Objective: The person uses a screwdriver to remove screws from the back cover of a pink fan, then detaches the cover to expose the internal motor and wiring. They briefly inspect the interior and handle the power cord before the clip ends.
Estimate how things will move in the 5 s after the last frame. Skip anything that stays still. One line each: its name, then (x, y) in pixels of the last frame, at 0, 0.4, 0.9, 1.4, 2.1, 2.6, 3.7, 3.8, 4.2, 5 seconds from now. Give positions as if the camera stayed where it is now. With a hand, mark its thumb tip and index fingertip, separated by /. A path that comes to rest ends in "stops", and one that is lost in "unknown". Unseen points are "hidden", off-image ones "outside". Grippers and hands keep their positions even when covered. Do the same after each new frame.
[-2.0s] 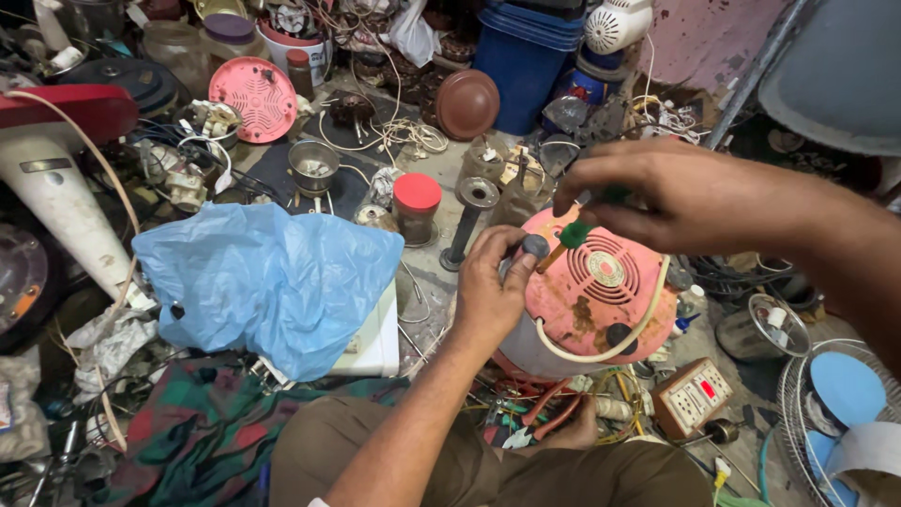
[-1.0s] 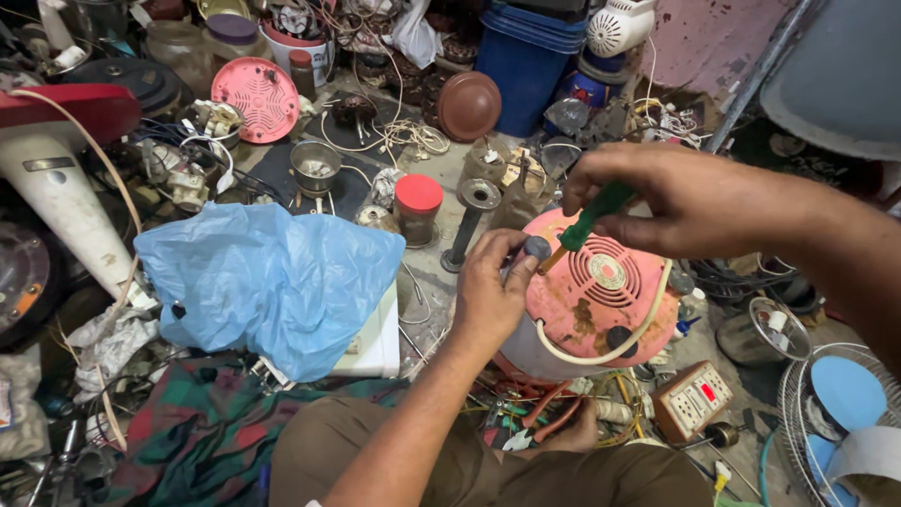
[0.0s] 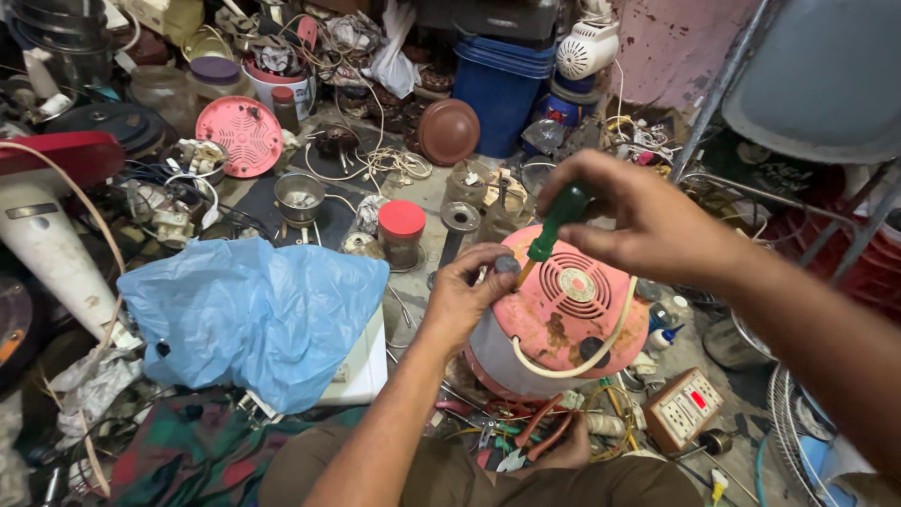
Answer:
green-handled screwdriver: (545, 242) (688, 301) (671, 309) (660, 303) (665, 337) (616, 389) (633, 381) (650, 405) (612, 465) (735, 442)
pink vented cover with rubber feet: (574, 299) (571, 299) (570, 298) (558, 290) (578, 275) (527, 292) (540, 300) (555, 296) stops
white motor housing with power cord: (514, 362) (514, 371) (515, 375) (512, 373) (531, 367) (496, 383) (497, 391) (499, 388) (494, 391) hidden
left hand: (516, 279)/(511, 257) (512, 280)/(501, 257) (505, 269)/(500, 254) (499, 253)/(492, 234) (543, 336)/(530, 295) (484, 357)/(440, 254) (469, 357)/(459, 248) (467, 352)/(454, 238) (570, 506)/(563, 458) (466, 446)/(459, 428)
right hand: (552, 234)/(536, 196) (635, 290)/(658, 271) (633, 290)/(647, 301) (625, 286)/(642, 297) (643, 316)/(642, 322) (606, 327)/(593, 314) (611, 361)/(617, 330) (648, 363)/(647, 342) (664, 420)/(647, 403) (764, 463)/(759, 445)

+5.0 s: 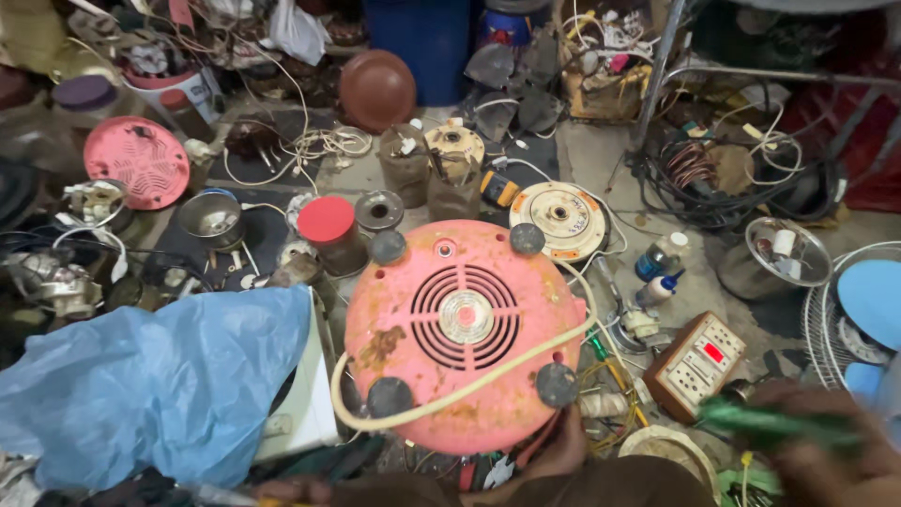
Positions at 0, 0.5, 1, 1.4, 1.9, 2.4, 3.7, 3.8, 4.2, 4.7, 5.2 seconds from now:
green-handled screwdriver: (753, 422) (664, 448) (568, 476) (488, 499) (865, 355) (633, 312) (605, 270) (609, 261) (722, 172) (567, 237) (583, 275)
pink vented cover with rubber feet: (465, 331) (465, 331) (465, 331) (465, 331) (465, 331) (470, 323) (467, 310) (469, 306) (462, 320) (474, 308) (460, 307)
left hand: (429, 484)/(418, 466) (428, 460)/(420, 443) (423, 459)/(417, 441) outside/(442, 486) (464, 482)/(402, 413) (433, 441)/(381, 326) (435, 411)/(375, 319) (432, 403)/(374, 314) (414, 427)/(361, 332) (428, 413)/(361, 314) (371, 333)/(360, 251)
right hand: (791, 449)/(783, 421) (610, 489)/(565, 478) (614, 488)/(570, 477) (578, 501)/(540, 487) outside/(897, 304) (636, 305)/(682, 213) (606, 276)/(587, 226) (614, 252)/(604, 213) (718, 140)/(735, 34) (529, 249)/(552, 248) (533, 271)/(570, 268)

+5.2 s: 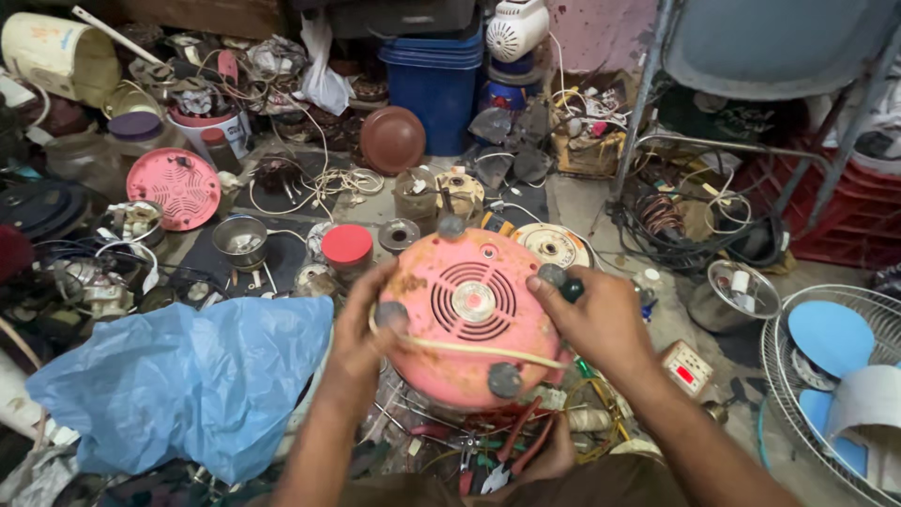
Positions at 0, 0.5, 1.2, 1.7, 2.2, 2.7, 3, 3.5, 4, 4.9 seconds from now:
green-handled screwdriver: (572, 292) (607, 474) (603, 474) (692, 401) (634, 363) (621, 298) (616, 303) (627, 312) (651, 293) (634, 291)
pink vented cover with rubber feet: (472, 313) (478, 377) (461, 364) (478, 361) (493, 349) (493, 318) (492, 319) (499, 325) (500, 317) (502, 317)
left hand: (404, 323)/(393, 263) (429, 342)/(404, 317) (410, 330)/(389, 304) (424, 331)/(400, 313) (440, 322)/(416, 302) (442, 287)/(418, 272) (444, 288)/(419, 271) stops
right hand: (532, 286)/(561, 287) (550, 457)/(581, 415) (565, 449)/(579, 408) (838, 421)/(797, 437) (658, 357)/(679, 325) (630, 308)/(643, 273) (623, 310)/(641, 288) (734, 246)/(673, 284) (736, 230)/(660, 292) (750, 203)/(672, 237)

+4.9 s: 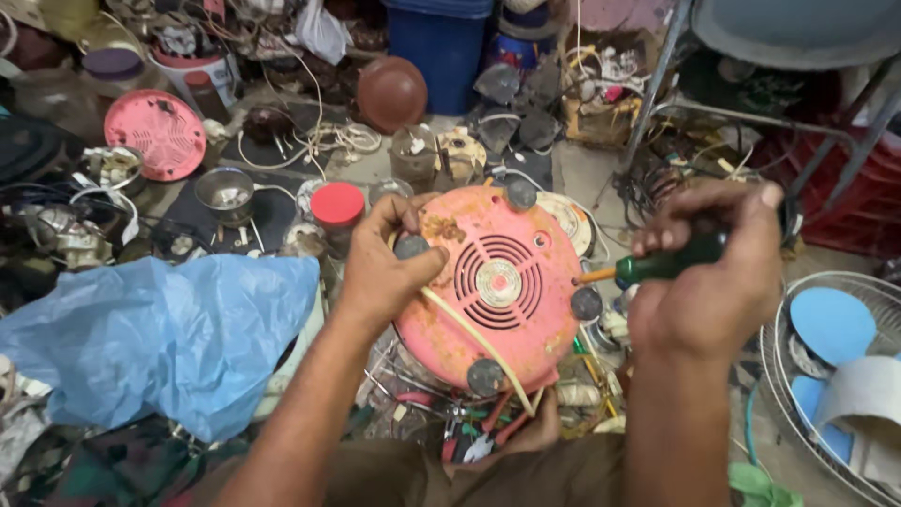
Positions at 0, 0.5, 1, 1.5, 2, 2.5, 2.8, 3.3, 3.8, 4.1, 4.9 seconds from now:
green-handled screwdriver: (638, 268) (642, 254) (624, 231) (620, 222) (617, 217) (575, 189) (576, 183) (606, 231) (621, 240) (615, 251) (615, 254)
pink vented cover with rubber feet: (493, 287) (492, 282) (489, 271) (486, 270) (487, 262) (468, 250) (468, 251) (485, 268) (487, 271) stops
white motor housing with power cord: hidden hidden (443, 359) (442, 368) (445, 356) (432, 347) (430, 348) (427, 359) (427, 368) stops
left hand: (439, 253)/(414, 233) (440, 245)/(414, 222) (433, 237)/(405, 218) (430, 237)/(404, 216) (433, 220)/(406, 200) (412, 215)/(388, 201) (411, 219)/(387, 207) (434, 226)/(410, 204) (436, 226)/(411, 205) (441, 229)/(416, 206) (431, 233)/(409, 213)
right hand: (782, 174)/(687, 209) (798, 204)/(691, 257) (752, 144)/(678, 170) (793, 134)/(694, 169) (755, 125)/(659, 165) (607, 109)/(582, 104) (641, 76)/(583, 98) (618, 233)/(605, 199) (635, 252)/(613, 208) (640, 269)/(591, 237) (644, 279)/(600, 241)

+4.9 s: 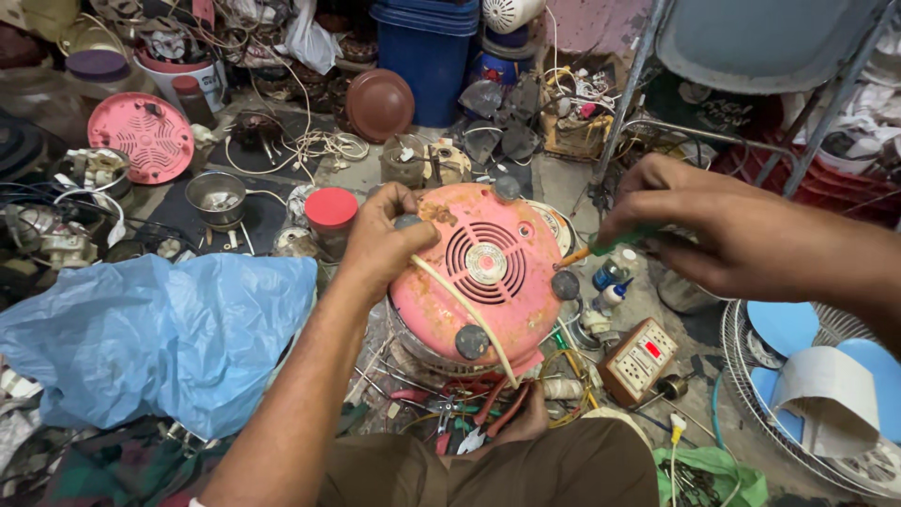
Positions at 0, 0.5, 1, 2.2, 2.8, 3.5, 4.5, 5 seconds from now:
green-handled screwdriver: (605, 244) (598, 258) (615, 238) (628, 314) (549, 381) hidden hidden hidden
pink vented cover with rubber feet: (481, 272) (480, 276) (482, 276) (391, 361) (425, 402) (438, 331) (456, 196) (487, 203)
white motor housing with power cord: (434, 356) (430, 360) (432, 358) (465, 253) (465, 253) (465, 253) (465, 253) (455, 309)
left hand: (432, 231)/(410, 213) (430, 234)/(448, 181) (441, 236)/(440, 195) (313, 363)/(289, 342) (349, 451)/(309, 446) (345, 321)/(364, 298) (362, 183)/(385, 177) (374, 205)/(408, 197)
right hand: (631, 265)/(592, 233) (625, 267)/(602, 237) (626, 254)/(613, 222) (606, 310)/(605, 288) (525, 360)/(525, 344) (527, 375)/(505, 377) (495, 212)/(497, 197) (457, 232)/(479, 214)

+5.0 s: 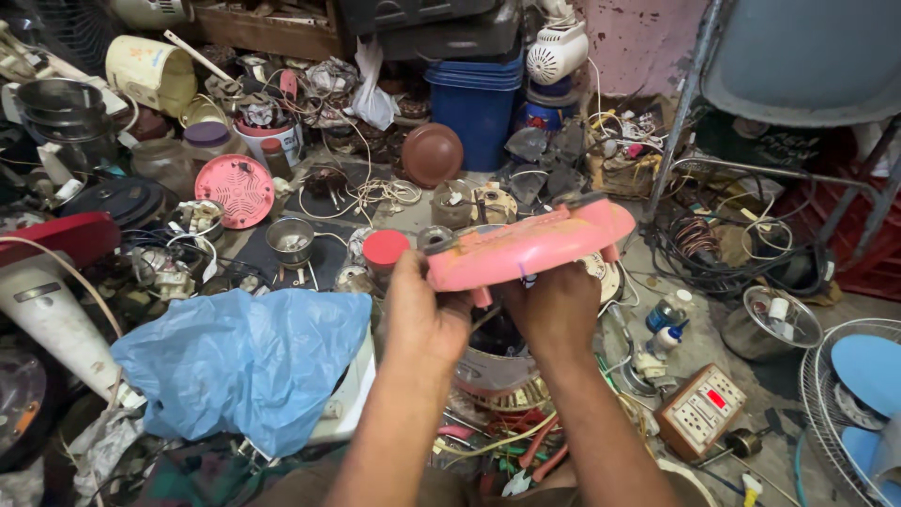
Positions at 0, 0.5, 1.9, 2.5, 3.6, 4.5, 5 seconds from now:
pink vented cover with rubber feet: (529, 245) (531, 229) (240, 362) (258, 382) stops
white motor housing with power cord: (496, 345) (500, 348) (520, 305) (519, 319) (460, 354) (568, 337) (586, 349)
left hand: (425, 249)/(456, 241) (411, 240)/(430, 230) (194, 382)/(158, 369) (283, 386)/(257, 368) (402, 395)/(407, 378) (582, 394)/(503, 307) (613, 427)/(524, 314)
right hand: (500, 273)/(521, 256) (501, 290)/(505, 280) (586, 299)/(593, 281) (588, 344)/(583, 309) (501, 407)/(555, 345) (671, 403)/(674, 354) (687, 414)/(689, 371)

